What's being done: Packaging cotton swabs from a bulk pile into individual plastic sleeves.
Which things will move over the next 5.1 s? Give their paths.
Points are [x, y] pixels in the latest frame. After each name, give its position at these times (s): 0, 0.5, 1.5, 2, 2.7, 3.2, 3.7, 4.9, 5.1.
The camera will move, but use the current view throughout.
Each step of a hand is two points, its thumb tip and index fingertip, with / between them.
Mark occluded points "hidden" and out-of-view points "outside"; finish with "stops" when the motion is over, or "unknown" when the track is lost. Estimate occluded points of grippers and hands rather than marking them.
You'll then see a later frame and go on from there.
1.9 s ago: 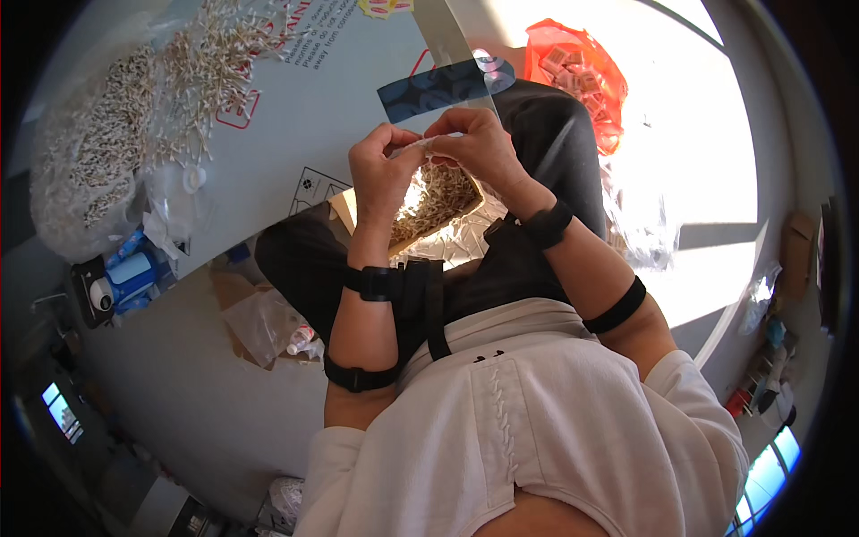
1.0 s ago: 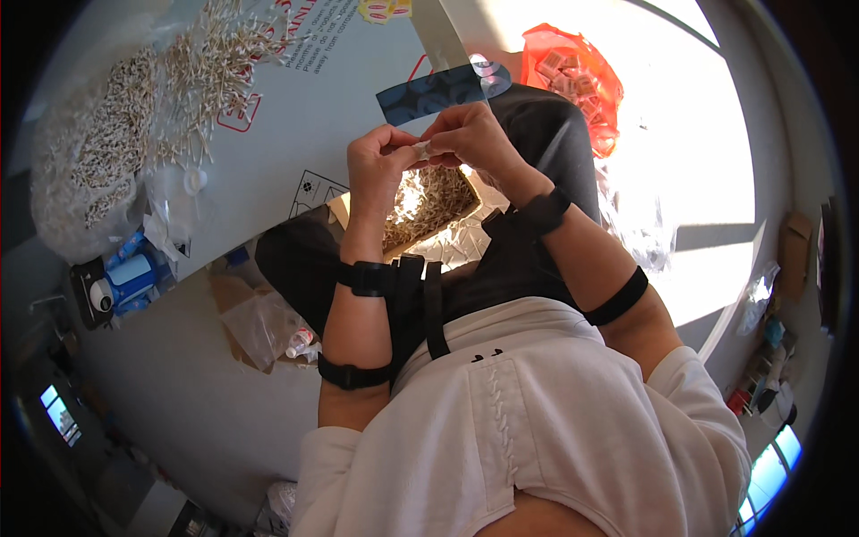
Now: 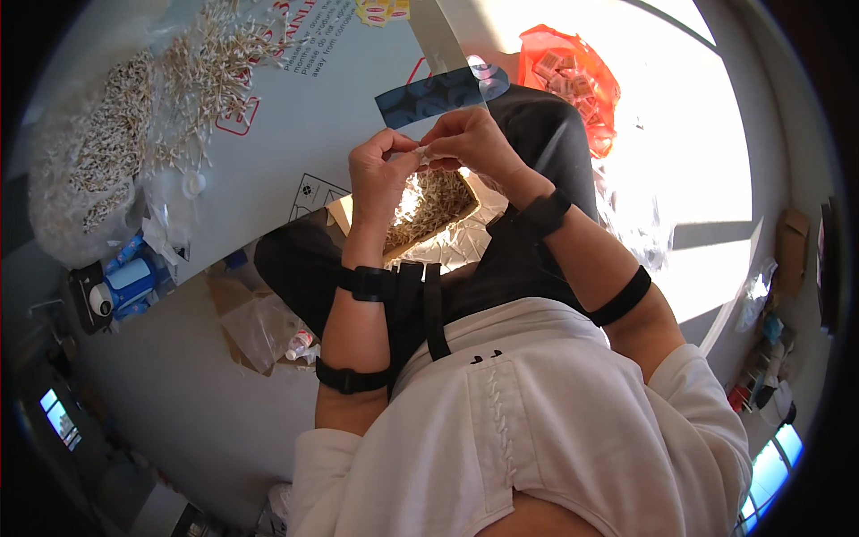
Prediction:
small clear plastic sleeve of cotton swabs: [420, 154] [419, 152] [417, 154] [416, 143] [419, 142] [422, 143] [428, 156] [428, 150] [435, 145]
left hand: [424, 150]/[418, 152] [419, 146]/[417, 148] [421, 151]/[417, 151] [424, 152]/[414, 136] [415, 153]/[409, 136] [416, 157]/[411, 133] [429, 169]/[425, 143] [454, 171]/[443, 131] [440, 165]/[425, 128]
right hand: [427, 148]/[426, 147] [426, 145]/[427, 147] [424, 153]/[425, 151] [429, 154]/[418, 136] [431, 142]/[420, 131] [435, 154]/[425, 126] [428, 166]/[416, 136] [440, 159]/[435, 128] [440, 157]/[436, 131]

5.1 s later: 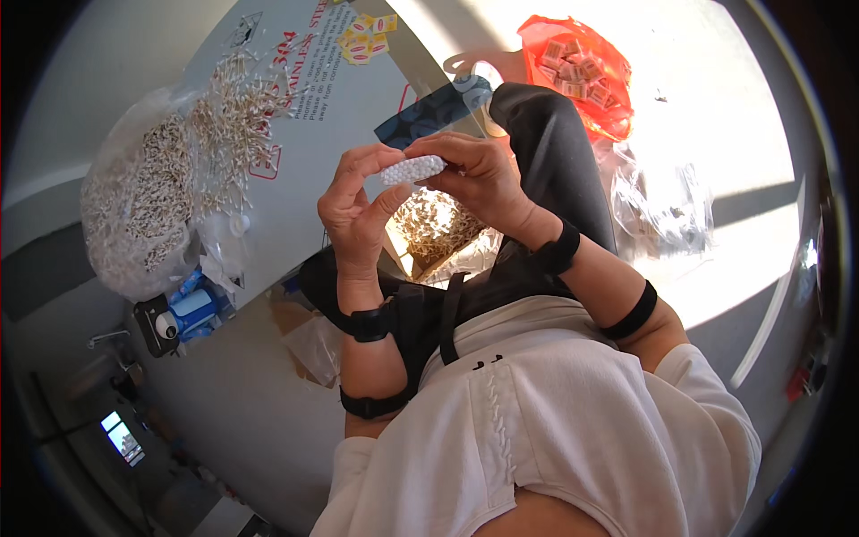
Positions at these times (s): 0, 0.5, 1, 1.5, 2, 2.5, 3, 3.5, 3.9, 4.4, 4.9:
small clear plastic sleeve of cotton swabs: [412, 170] [408, 175] [427, 166] [428, 167] [421, 168] [422, 165] [420, 165] [424, 163] [418, 162] [431, 170] [417, 166]
left hand: [416, 187]/[397, 158] [409, 186]/[400, 162] [428, 163]/[422, 159] [430, 160]/[424, 157] [436, 174]/[428, 156] [437, 173]/[428, 153] [435, 171]/[429, 150] [433, 173]/[423, 155] [423, 174]/[414, 153] [433, 182]/[429, 155] [422, 177]/[400, 160]
right hand: [422, 179]/[413, 157] [421, 187]/[406, 161] [427, 175]/[421, 157] [428, 175]/[423, 158] [433, 174]/[423, 157] [435, 175]/[424, 157] [433, 160]/[425, 158] [439, 175]/[425, 153] [431, 173]/[423, 159] [437, 148]/[434, 152] [426, 182]/[419, 155]

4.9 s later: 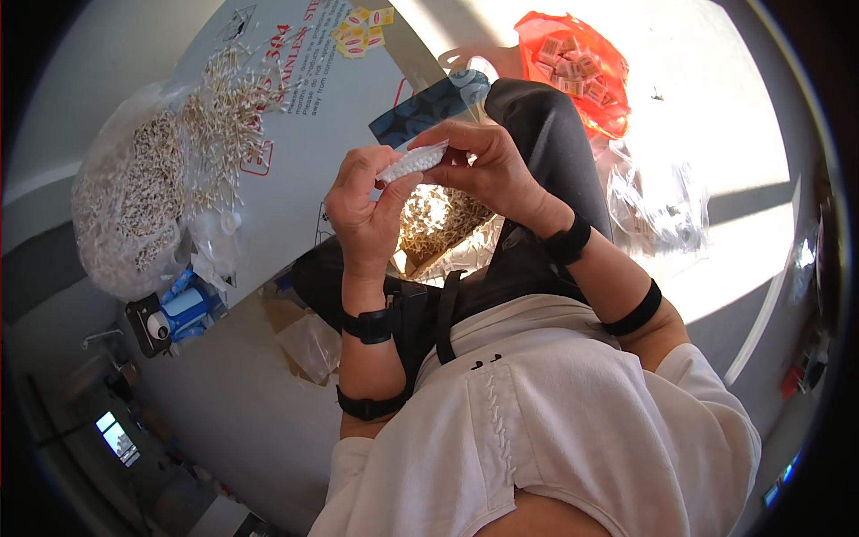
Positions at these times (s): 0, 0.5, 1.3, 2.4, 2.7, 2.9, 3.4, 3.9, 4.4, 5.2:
small clear plastic sleeve of cotton swabs: [413, 162] [413, 166] [409, 147] [410, 149] [413, 152] [414, 153] [411, 139] [418, 200] [427, 292] [422, 316]
left hand: [419, 173]/[396, 156] [427, 174]/[405, 160] [413, 156]/[401, 141] [411, 148]/[410, 142] [398, 153]/[408, 143] [401, 154]/[409, 145] [420, 169]/[413, 166] [435, 226]/[387, 198] [470, 282]/[440, 274] [475, 313]/[434, 306]
right hand: [423, 178]/[416, 151] [426, 177]/[425, 154] [420, 157]/[416, 138] [413, 149]/[418, 147] [422, 145]/[418, 145] [422, 144]/[415, 144] [431, 144]/[436, 149] [429, 212]/[411, 186] [430, 282]/[414, 263] [417, 308]/[401, 285]

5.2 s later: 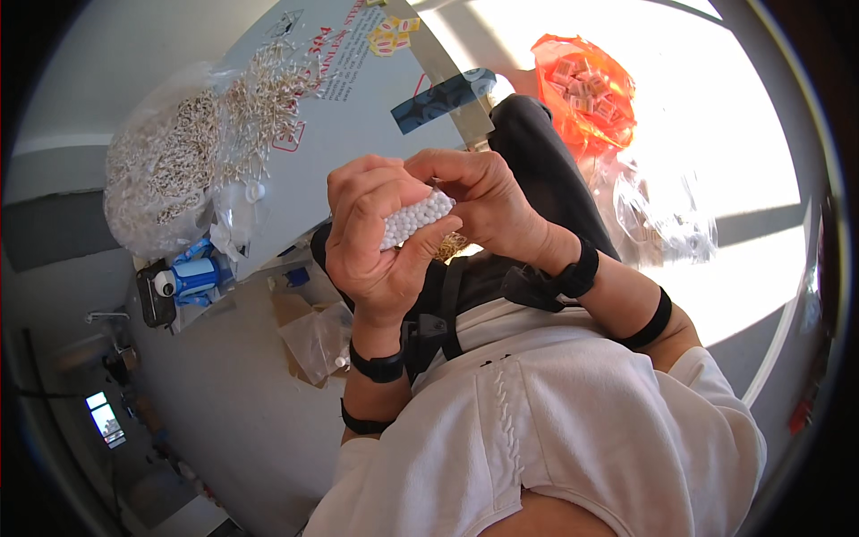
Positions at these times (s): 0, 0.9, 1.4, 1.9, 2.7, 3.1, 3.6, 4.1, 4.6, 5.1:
small clear plastic sleeve of cotton swabs: [415, 219] [419, 214] [415, 193] [414, 176] [426, 141] [409, 155] [422, 140] stops
left hand: [464, 215]/[424, 193] [458, 217]/[427, 182] [447, 207]/[417, 171] [429, 182]/[415, 157] [419, 158]/[417, 170] [408, 151]/[406, 163] [415, 136]/[418, 140] stops
right hand: [412, 222]/[399, 194] [413, 209]/[399, 180] [411, 201]/[401, 171] [419, 180]/[411, 155] [430, 140]/[423, 145] [430, 151]/[432, 153] [421, 135]/[428, 143] [419, 125]/[429, 139] [426, 128]/[433, 131] [426, 132]/[431, 136]

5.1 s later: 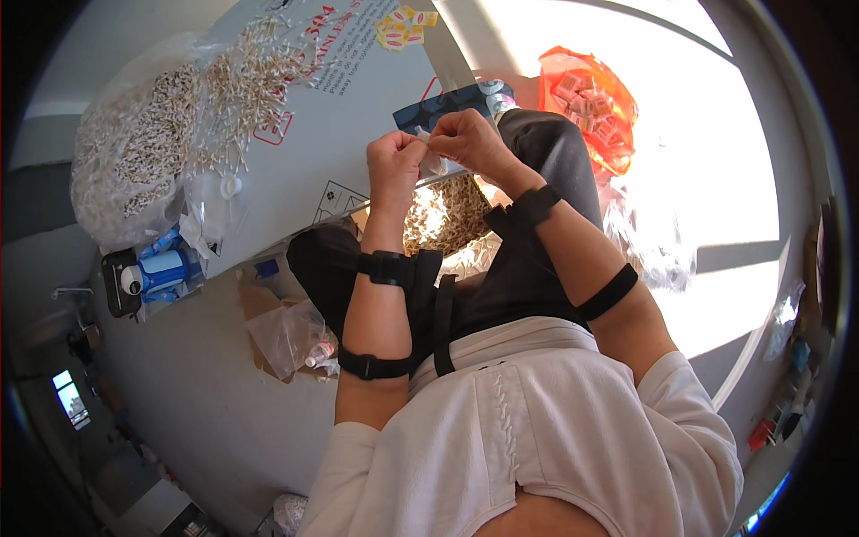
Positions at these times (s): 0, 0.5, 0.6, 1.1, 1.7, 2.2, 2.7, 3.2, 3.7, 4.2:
small clear plastic sleeve of cotton swabs: [429, 153] [426, 151] [424, 150] [426, 148] [390, 147] [384, 160] [377, 178] [394, 156] [398, 147] [438, 131]
left hand: [423, 140]/[423, 146] [404, 144]/[403, 154] [405, 139]/[401, 151] [399, 152]/[397, 163] [358, 168]/[350, 164] [362, 170]/[347, 149] [375, 165]/[358, 160] [374, 164]/[357, 161] [369, 158]/[355, 163] [401, 142]/[393, 143]
right hand: [433, 143]/[436, 148] [437, 142]/[440, 149] [436, 141]/[440, 149] [441, 130]/[441, 138] [450, 150]/[434, 145] [433, 175]/[426, 177] [416, 197]/[418, 198] [436, 176]/[446, 173] [435, 175]/[450, 160] [477, 131]/[470, 135]

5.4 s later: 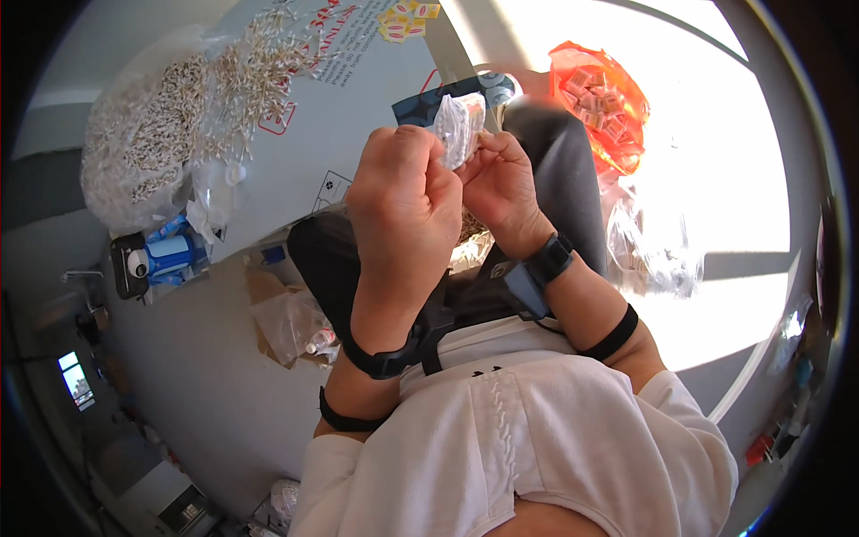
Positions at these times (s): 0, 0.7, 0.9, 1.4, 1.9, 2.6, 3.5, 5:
small clear plastic sleeve of cotton swabs: [459, 129] [467, 128] [470, 126] [445, 118] [444, 118] [400, 126] [378, 169] [449, 110]
left hand: [433, 164]/[435, 152] [441, 168]/[430, 162] [436, 167]/[437, 153] [415, 156]/[412, 148] [408, 155]/[407, 145] [361, 158]/[365, 136] [366, 177]/[366, 161] [422, 141]/[417, 132]
right hand: [477, 129]/[471, 126] [490, 131]/[466, 109] [493, 128]/[471, 106] [493, 118]/[484, 111] [489, 116]/[478, 114] [455, 142]/[468, 120] [415, 196]/[453, 165] [495, 119]/[490, 113]

